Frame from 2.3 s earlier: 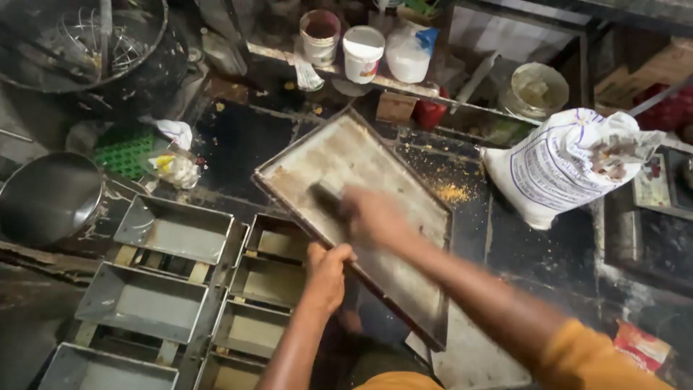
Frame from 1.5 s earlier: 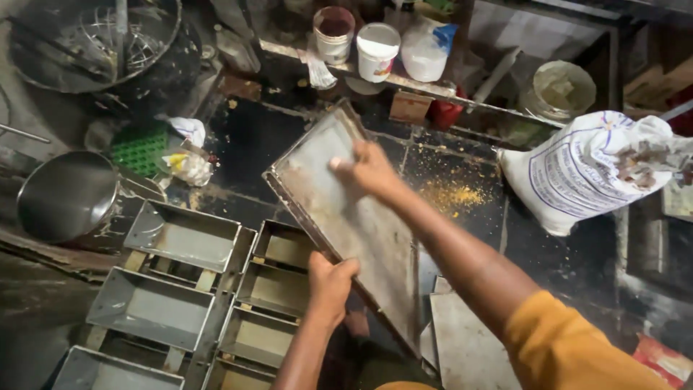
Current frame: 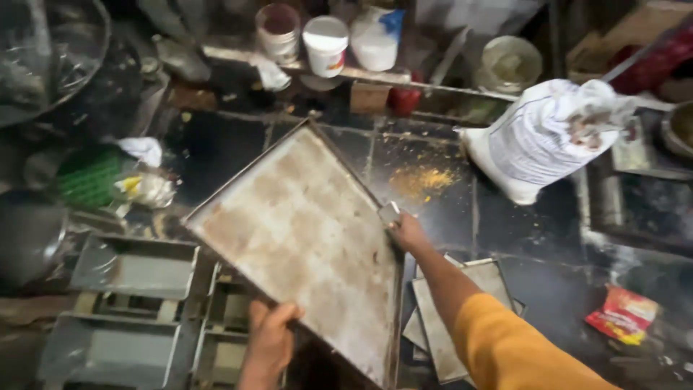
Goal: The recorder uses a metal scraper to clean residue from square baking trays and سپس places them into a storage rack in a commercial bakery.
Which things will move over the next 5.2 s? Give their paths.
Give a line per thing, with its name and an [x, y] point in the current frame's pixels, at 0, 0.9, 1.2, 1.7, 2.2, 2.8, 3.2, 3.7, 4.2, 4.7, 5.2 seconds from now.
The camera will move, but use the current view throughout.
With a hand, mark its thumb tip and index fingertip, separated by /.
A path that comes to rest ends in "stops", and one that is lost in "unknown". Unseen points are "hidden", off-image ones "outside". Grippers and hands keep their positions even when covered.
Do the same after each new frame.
square metal baking tray: [309, 244] [320, 230] [328, 229] [333, 221] [320, 217] [313, 235] [287, 240] [340, 225] [353, 203] [324, 206] [292, 218]
flat metal scraper: [390, 214] [451, 84] [372, 157] [396, 109] [245, 155] [327, 305] [381, 251] [587, 83] [504, 70] [462, 149] [416, 178]
left hand: [294, 303]/[290, 276] [302, 242]/[296, 239] [294, 252]/[290, 245] [302, 275]/[302, 259] [309, 249]/[304, 245] [271, 263]/[267, 252] [256, 282]/[255, 255] [318, 235]/[312, 234] [330, 185]/[326, 181] [275, 203]/[271, 199] [215, 261]/[206, 260]
right hand: [391, 224]/[397, 218] [452, 99]/[468, 82] [385, 151]/[390, 139] [397, 103]/[408, 88] [242, 152]/[249, 133] [316, 305]/[308, 284] [379, 247]/[380, 242] [593, 88]/[612, 76] [489, 72]/[514, 61] [465, 151]/[483, 113] [405, 173]/[419, 191]

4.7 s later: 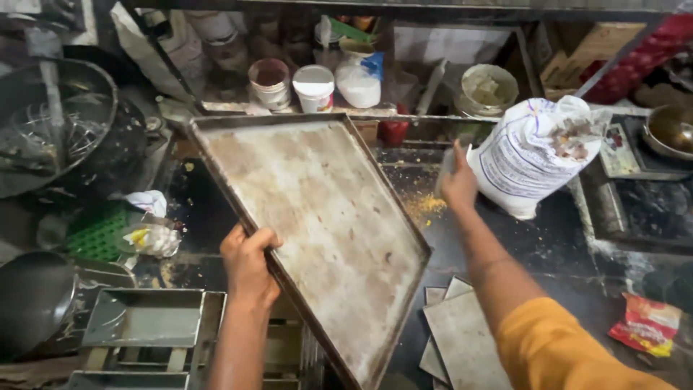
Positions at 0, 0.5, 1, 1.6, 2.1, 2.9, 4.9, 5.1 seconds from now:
square metal baking tray: [316, 233] [293, 250] [264, 312] outside outside hidden hidden hidden
flat metal scraper: [446, 173] [408, 205] [366, 202] [257, 291] outside hidden [435, 387] outside
left hand: [272, 234]/[269, 231] [222, 292]/[214, 291] outside outside outside unknown
right hand: [449, 175]/[460, 140] [397, 201]/[414, 216] [351, 203]/[379, 209] [239, 302]/[261, 282] outside unknown

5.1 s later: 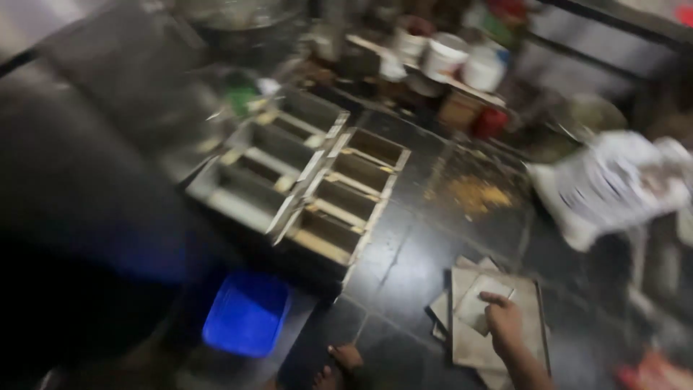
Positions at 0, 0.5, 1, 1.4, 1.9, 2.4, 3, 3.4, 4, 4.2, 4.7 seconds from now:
flat metal scraper: [482, 303] [552, 372] [531, 362] [518, 349] [571, 355] [605, 328] [479, 196] [403, 168] [381, 57] [346, 43] [311, 56]
square metal baking tray: [498, 322] [498, 322] [498, 322] [518, 326] [533, 327] [538, 270] [393, 160] [338, 142] [330, 155] [329, 162] [336, 157]
left hand: [278, 370]/[263, 356] [388, 324]/[384, 320] [487, 281]/[479, 283] [524, 285]/[513, 289] [539, 284]/[535, 282] [522, 274]/[519, 268] [358, 175]/[352, 171] [308, 153]/[305, 169] [287, 146]/[264, 147] [287, 144]/[264, 142] [288, 140]/[266, 138]
right hand: [494, 306]/[484, 293] [567, 378]/[577, 366] [545, 367]/[539, 371] [534, 356]/[523, 355] [594, 363]/[581, 370] [636, 332]/[627, 339] [499, 185]/[491, 194] [417, 151]/[416, 164] [388, 58]/[389, 47] [353, 49]/[355, 35] [314, 59]/[316, 46]

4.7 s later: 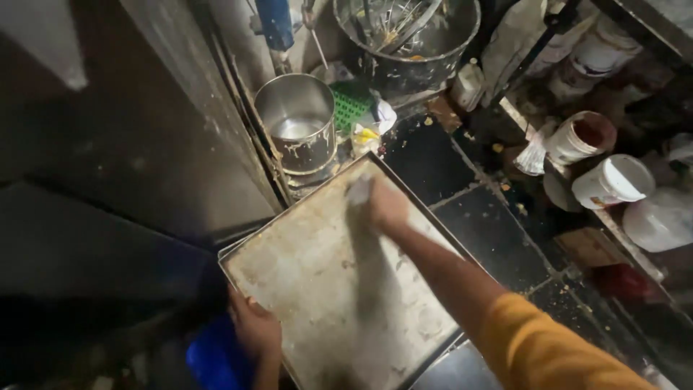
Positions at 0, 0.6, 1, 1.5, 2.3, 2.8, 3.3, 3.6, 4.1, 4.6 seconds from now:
flat metal scraper: [360, 195] [296, 206] [206, 262] [298, 225] [221, 265] [237, 308] [361, 269] [313, 328] [332, 366] [323, 380]
square metal baking tray: [346, 282] [360, 272] [345, 275] [340, 282] stops
left hand: [253, 298]/[230, 283] [249, 296]/[219, 279] [216, 303]/[208, 286] [214, 303]/[203, 291] [210, 300]/[205, 283] [213, 303]/[209, 291] [230, 304]/[226, 302] [227, 311]/[229, 310] [225, 310]/[228, 317] [224, 307]/[227, 317]
right hand: [359, 202]/[373, 186] [285, 218]/[311, 200] [202, 252]/[195, 246] [289, 223]/[302, 212] [228, 242]/[232, 236] [249, 320]/[248, 305] [351, 263]/[360, 246] [325, 323]/[340, 307] [344, 375]/[357, 352] [334, 384]/[349, 362]

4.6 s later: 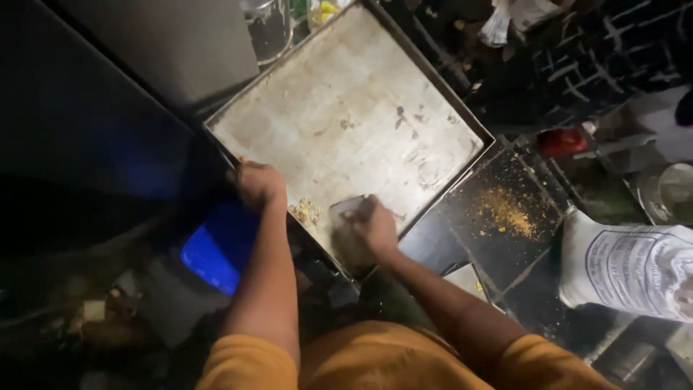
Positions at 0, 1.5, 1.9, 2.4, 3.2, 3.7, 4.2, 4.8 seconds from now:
flat metal scraper: [349, 214] [375, 132] [396, 145] [391, 76] [417, 103] [371, 11] [330, 71] [393, 47]
right hand: [360, 215]/[369, 197] [360, 153]/[349, 138] [390, 150]/[383, 138] [380, 92]/[368, 85] [402, 112]/[396, 103] outside [317, 43]/[325, 30] [392, 56]/[401, 41]

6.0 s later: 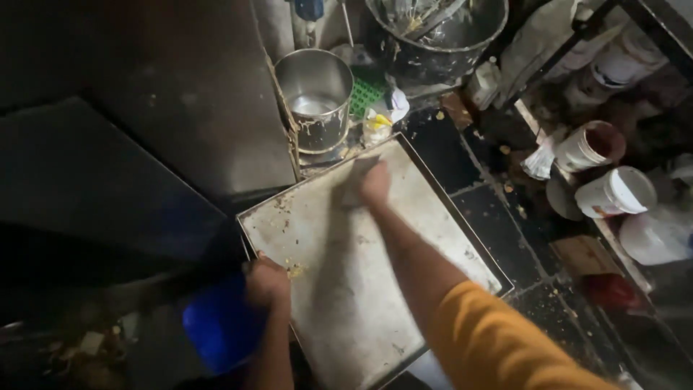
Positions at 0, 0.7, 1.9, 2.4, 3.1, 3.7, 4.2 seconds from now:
flat metal scraper: [360, 182] [324, 195] [429, 238] [392, 285] [435, 276] [337, 332] [304, 362]
square metal baking tray: [370, 260] [375, 260] [344, 267] [330, 268] [330, 263] [351, 257] [357, 264]
left hand: [261, 253]/[266, 271] [264, 255]/[265, 273] [245, 256]/[238, 275] [235, 252]/[229, 270] [234, 259]/[225, 279] [245, 256]/[237, 272] [247, 260]/[246, 272]
right hand: [355, 174]/[364, 172] [319, 201]/[326, 189] [442, 242]/[443, 230] [402, 294]/[407, 286] [442, 281]/[447, 275] [344, 355]/[344, 343] [315, 384]/[322, 347]

